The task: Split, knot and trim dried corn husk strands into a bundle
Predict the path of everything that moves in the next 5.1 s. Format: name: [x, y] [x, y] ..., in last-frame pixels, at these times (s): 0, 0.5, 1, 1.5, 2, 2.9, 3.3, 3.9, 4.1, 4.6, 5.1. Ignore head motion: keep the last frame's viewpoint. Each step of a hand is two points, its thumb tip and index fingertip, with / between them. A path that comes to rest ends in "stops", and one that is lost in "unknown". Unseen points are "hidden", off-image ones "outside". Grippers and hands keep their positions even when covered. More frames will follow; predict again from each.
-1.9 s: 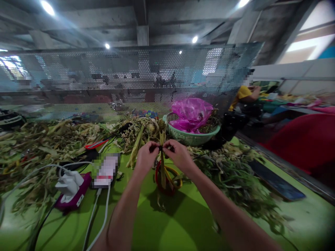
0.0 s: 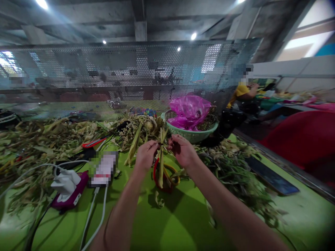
bundle of dried corn husk strands: [162, 146] [161, 146] [161, 147] [152, 145] [148, 144] stops
scissors with red and yellow handles: [165, 173] [165, 173] [165, 173] [165, 173] [161, 173] [178, 168] [174, 167] [170, 161] [171, 159] [171, 157] [170, 155]
left hand: [158, 144]/[160, 149] [160, 144]/[160, 146] [164, 145]/[164, 145] [155, 141]/[153, 143] [150, 140]/[149, 140] [143, 138]/[142, 137] [145, 139]/[144, 138] [147, 141]/[146, 139] [147, 141]/[146, 139] [149, 142]/[148, 139] [149, 143]/[149, 139]
right hand: [171, 136]/[175, 138] [163, 142]/[165, 140] [165, 141]/[166, 141] [170, 137]/[171, 132] [171, 181]/[166, 171] [181, 179]/[174, 160] [170, 174]/[168, 157] [168, 167]/[167, 154] [169, 165]/[168, 152] [171, 162]/[169, 149] [173, 159]/[169, 147]

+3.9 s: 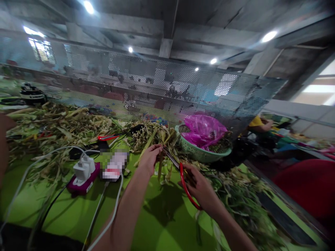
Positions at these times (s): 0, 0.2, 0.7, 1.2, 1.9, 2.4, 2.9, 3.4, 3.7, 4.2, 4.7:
bundle of dried corn husk strands: [162, 151] [162, 151] [162, 152] [163, 152] [163, 153] [163, 152] [158, 148] [170, 149] [174, 152] stops
scissors with red and yellow handles: [184, 174] [185, 173] [186, 170] [185, 169] [184, 167] [186, 166] [180, 184] [182, 189] stops
left hand: [163, 149]/[163, 146] [163, 149]/[163, 147] [166, 150]/[165, 148] [166, 152]/[166, 147] [167, 153]/[166, 150] [165, 151]/[164, 148] [160, 144]/[159, 142] [171, 150]/[168, 148] [176, 154]/[174, 153] [177, 155]/[174, 155] [175, 153]/[172, 153]
right hand: [180, 180]/[180, 167] [182, 178]/[182, 164] [184, 176]/[183, 162] [186, 173]/[183, 161] [185, 172]/[182, 160] [188, 172]/[184, 160] [186, 188]/[177, 175] [177, 149]/[176, 147] [183, 147]/[182, 147] [183, 149]/[184, 150] [183, 152]/[185, 152]

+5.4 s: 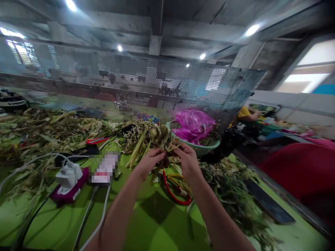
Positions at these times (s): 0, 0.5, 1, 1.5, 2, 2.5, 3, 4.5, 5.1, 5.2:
bundle of dried corn husk strands: [167, 151] [166, 152] [164, 152] [159, 150] [164, 150] [164, 149] [162, 150] [159, 146] [160, 144] [161, 144]
left hand: [169, 154]/[168, 157] [168, 153]/[166, 154] [166, 155]/[165, 157] [162, 150]/[162, 153] [165, 152]/[166, 151] [167, 150]/[164, 150] [165, 151]/[163, 151] [158, 150]/[159, 154] [161, 151]/[160, 153] [163, 151]/[161, 153]
right hand: [172, 146]/[172, 145] [170, 147]/[170, 145] [168, 148]/[171, 148] [162, 152]/[161, 151] [169, 147]/[172, 146] [168, 149]/[171, 150] [167, 148]/[169, 149] [171, 149]/[166, 143] [166, 135]/[166, 135] [167, 135]/[167, 134]

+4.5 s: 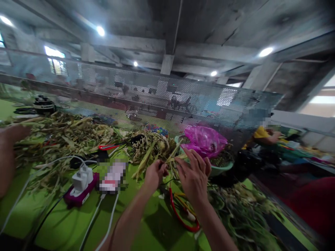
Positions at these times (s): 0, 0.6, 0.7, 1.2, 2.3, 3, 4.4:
bundle of dried corn husk strands: [167, 161] [169, 159] [170, 159] [170, 160] [165, 156] [163, 157] [162, 157]
left hand: [167, 164]/[167, 169] [170, 166]/[168, 168] [172, 166]/[169, 168] [171, 162]/[168, 166] [166, 158]/[163, 161] stops
right hand: [180, 166]/[175, 158] [175, 150]/[175, 150] [177, 150]/[176, 150] [181, 152]/[179, 151] [175, 151]/[173, 154] [175, 157]/[175, 158] [168, 157]/[165, 155]

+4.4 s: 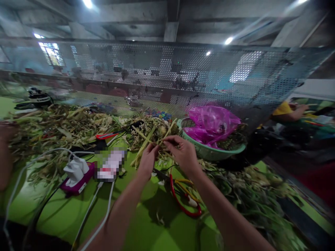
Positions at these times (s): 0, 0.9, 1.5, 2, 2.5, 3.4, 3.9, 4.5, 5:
bundle of dried corn husk strands: [159, 144] [156, 144] [154, 145] [159, 145] [166, 147] [165, 148] [157, 144] [162, 146] [156, 151]
left hand: [162, 146]/[161, 147] [156, 144]/[157, 148] [156, 142]/[154, 146] [161, 145]/[160, 148] [169, 151]/[168, 151] [168, 151]/[167, 147] [159, 145]/[157, 143] [164, 149]/[161, 147] [170, 154]/[163, 152]
right hand: [166, 143]/[162, 142] [163, 149]/[164, 151] [160, 153]/[158, 153] [166, 148]/[165, 150] [169, 142]/[168, 145] [166, 144]/[167, 144] [162, 153]/[161, 155] [165, 147]/[164, 144] [161, 153]/[155, 152]

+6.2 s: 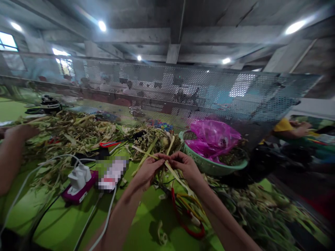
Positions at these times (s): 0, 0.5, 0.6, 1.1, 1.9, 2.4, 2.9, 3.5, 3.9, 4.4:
left hand: [167, 160]/[169, 158] [163, 159]/[165, 156] [166, 162]/[167, 158] [169, 164]/[168, 162] [166, 158]/[165, 157] [161, 156]/[159, 152] [168, 162]/[166, 159] [166, 164]/[165, 160] [168, 161]/[166, 161] [165, 160]/[162, 159]
right hand: [169, 161]/[169, 160] [163, 165]/[163, 165] [165, 163]/[163, 158] [172, 157]/[173, 156] [168, 161]/[169, 159] [166, 166]/[161, 160] [167, 158]/[170, 160] [168, 156]/[168, 161] [168, 157]/[168, 161] [165, 163]/[167, 159]

